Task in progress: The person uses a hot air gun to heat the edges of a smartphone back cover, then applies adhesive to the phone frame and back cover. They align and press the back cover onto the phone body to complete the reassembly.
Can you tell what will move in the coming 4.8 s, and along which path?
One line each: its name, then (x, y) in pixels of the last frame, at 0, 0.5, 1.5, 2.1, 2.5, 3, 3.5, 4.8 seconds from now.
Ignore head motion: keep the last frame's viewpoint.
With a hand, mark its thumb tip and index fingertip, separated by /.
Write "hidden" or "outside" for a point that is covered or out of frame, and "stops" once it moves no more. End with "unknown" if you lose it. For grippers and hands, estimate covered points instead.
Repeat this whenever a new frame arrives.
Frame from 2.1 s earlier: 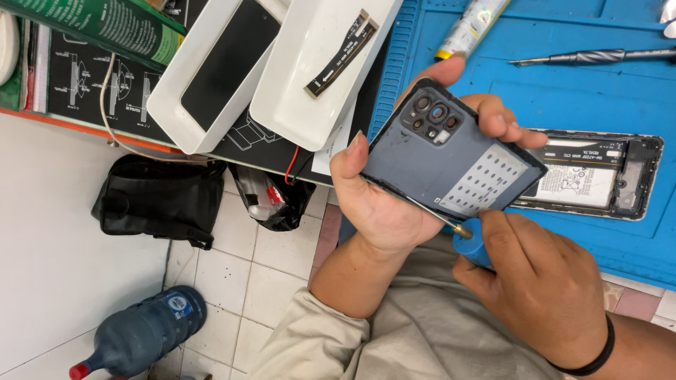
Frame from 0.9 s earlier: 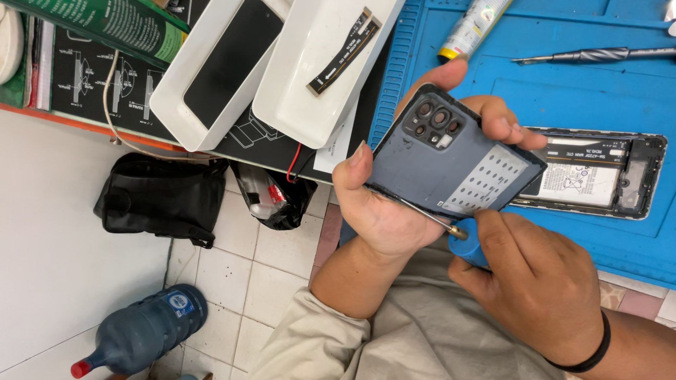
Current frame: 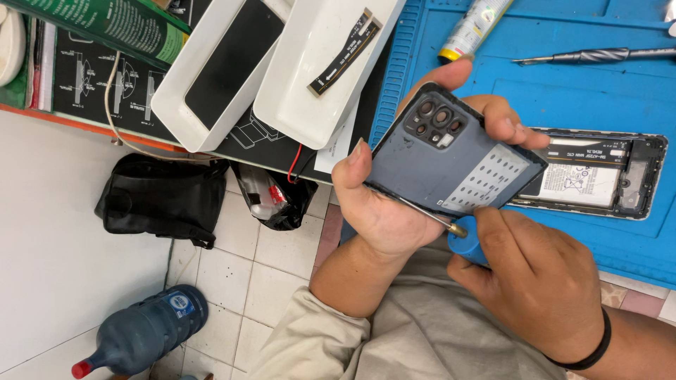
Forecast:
phone back cover: (456, 155) (453, 154) (442, 147) (442, 145) (440, 142) (439, 135) (438, 133) (407, 143)
blue electric glue remover tool: (470, 241) (466, 239) (490, 246) (495, 254) (486, 251) (483, 247) (482, 245) outside
left hand: (350, 143)/(454, 103) (348, 140)/(453, 102) (314, 125)/(424, 80) (310, 132)/(412, 82) (310, 135)/(403, 80) (304, 133)/(398, 74) (307, 141)/(394, 79) (267, 123)/(369, 50)
right hand: (458, 251)/(479, 210) (455, 251)/(476, 209) (473, 250)/(493, 214) (486, 258)/(505, 228) (482, 253)/(499, 221) (479, 251)/(498, 219) (476, 249)/(498, 215) outside

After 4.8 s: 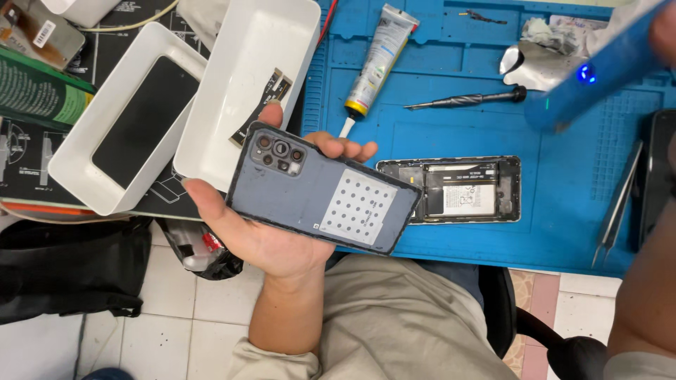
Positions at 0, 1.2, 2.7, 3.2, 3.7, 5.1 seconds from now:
phone back cover: (323, 190) (295, 226) (451, 264) (447, 258) (442, 247) (644, 114)
blue electric glue remover tool: (602, 72) outside hidden hidden hidden hidden
left hand: (186, 185)/(278, 116) (190, 198)/(292, 129) (447, 228)/(456, 195) (446, 228)/(452, 195) (437, 216)/(441, 180) (340, 190)/(320, 160)
right hand: (584, 77)/(601, 34) (514, 26)/outside (511, 246)/(498, 212) (503, 243)/(496, 204) (499, 230)/(493, 225) outside

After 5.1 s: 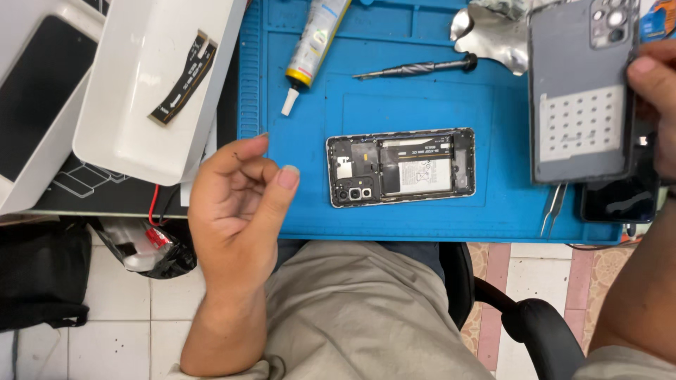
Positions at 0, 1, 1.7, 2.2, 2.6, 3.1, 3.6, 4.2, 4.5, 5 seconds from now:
phone back cover: (582, 90) (544, 58) (544, 58) (544, 58) (544, 58) (544, 58) (525, 74) outside outside outside
silver and yellow glue tube: (319, 34) (310, 48) (441, 181) (472, 259) (503, 309) (509, 281) (322, 153) (259, 172) (258, 167) (267, 164)
white glue cap with pin: (289, 102) (292, 111) (336, 209) (366, 276) (380, 315) (392, 290) (242, 201) hidden hidden hidden
left hand: (295, 182)/(269, 148) (312, 193)/(290, 164) (374, 264)/(374, 208) (381, 289)/(382, 269) (378, 273)/(372, 267) (381, 281)/(377, 278) (222, 195)/(253, 217) (231, 205)/(242, 215) (227, 194)/(241, 200) (224, 190)/(252, 172)
right hand: (635, 73)/(623, 66) (292, 49)/(299, 26) (400, 231)/(390, 182) (440, 303)/(427, 248) (437, 339)/(418, 292) (462, 316)/(453, 262) (516, 134)/(562, 76) outside outside outside

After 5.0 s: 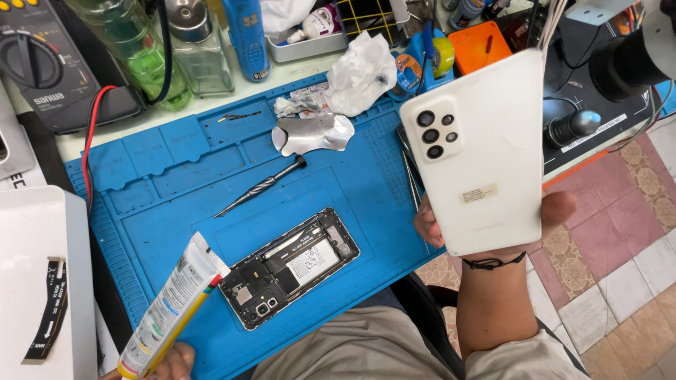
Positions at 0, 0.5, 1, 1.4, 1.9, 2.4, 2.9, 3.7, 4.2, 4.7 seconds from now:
phone back cover: (477, 153) (465, 107) (427, 107) (370, 122) stops
silver and yellow glue tube: (174, 306) (176, 303) (190, 298) (274, 277) (342, 319) (402, 218) (376, 206) (304, 272) (301, 271) (304, 263)
white glue cap with pin: hidden hidden (142, 376) (195, 377) outside outside (164, 347) (167, 346) (166, 347) (163, 351)
left hand: (135, 364)/(163, 323) (134, 356)/(171, 312) outside/(162, 378) outside/(192, 364) (258, 376)/(268, 374) outside (183, 336)/(161, 332) (186, 337)/(164, 340) (185, 338)/(163, 341) (182, 340)/(155, 340)
right hand: (583, 195)/(478, 131) (572, 131)/(457, 123) (491, 149)/(417, 118) (336, 255)/(326, 187) (337, 359)/(310, 314) (427, 229)/(401, 218) (390, 214)/(374, 209) (285, 318)/(288, 288) (276, 310)/(286, 280) (278, 297)/(285, 274)

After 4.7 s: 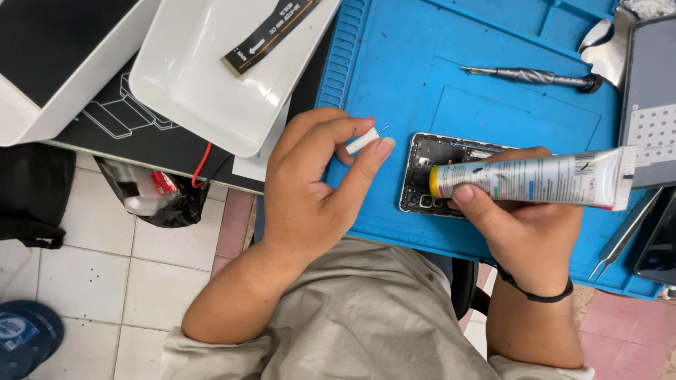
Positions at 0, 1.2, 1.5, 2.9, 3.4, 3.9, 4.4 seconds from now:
silver and yellow glue tube: (531, 178) (546, 170) (550, 166) (586, 157) (590, 156) (617, 159) (637, 166)
right hand: (462, 186)/(485, 172) (476, 169)/(499, 156) (480, 160)/(506, 147) (516, 145)/(523, 138) (518, 146)/(523, 141) (545, 148)/(550, 143) (569, 152)/(571, 147)

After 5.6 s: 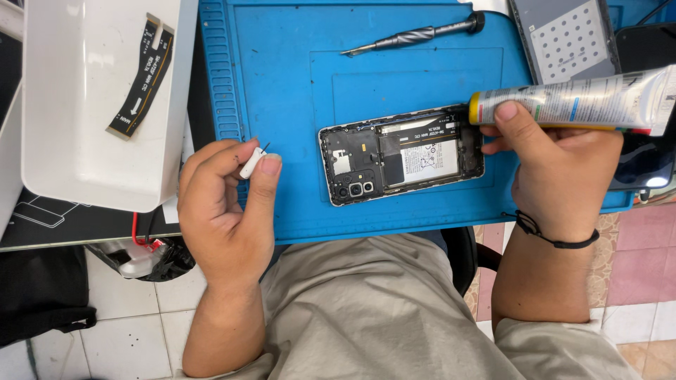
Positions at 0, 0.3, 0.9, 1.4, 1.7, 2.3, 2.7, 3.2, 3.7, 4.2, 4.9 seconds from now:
silver and yellow glue tube: (576, 104) (586, 106) (604, 108) (607, 121) (607, 129) (610, 143) (608, 157) (605, 169) (596, 171) (580, 168) (544, 167)
right hand: (507, 103)/(509, 102) (523, 102)/(526, 101) (543, 99)/(547, 97) (549, 113)/(553, 109) (549, 120)/(555, 116) (550, 137)/(554, 136) (545, 153)/(551, 150) (542, 167)/(557, 159) (530, 173)/(549, 165) (512, 174)/(527, 173) (477, 181)/(498, 167)

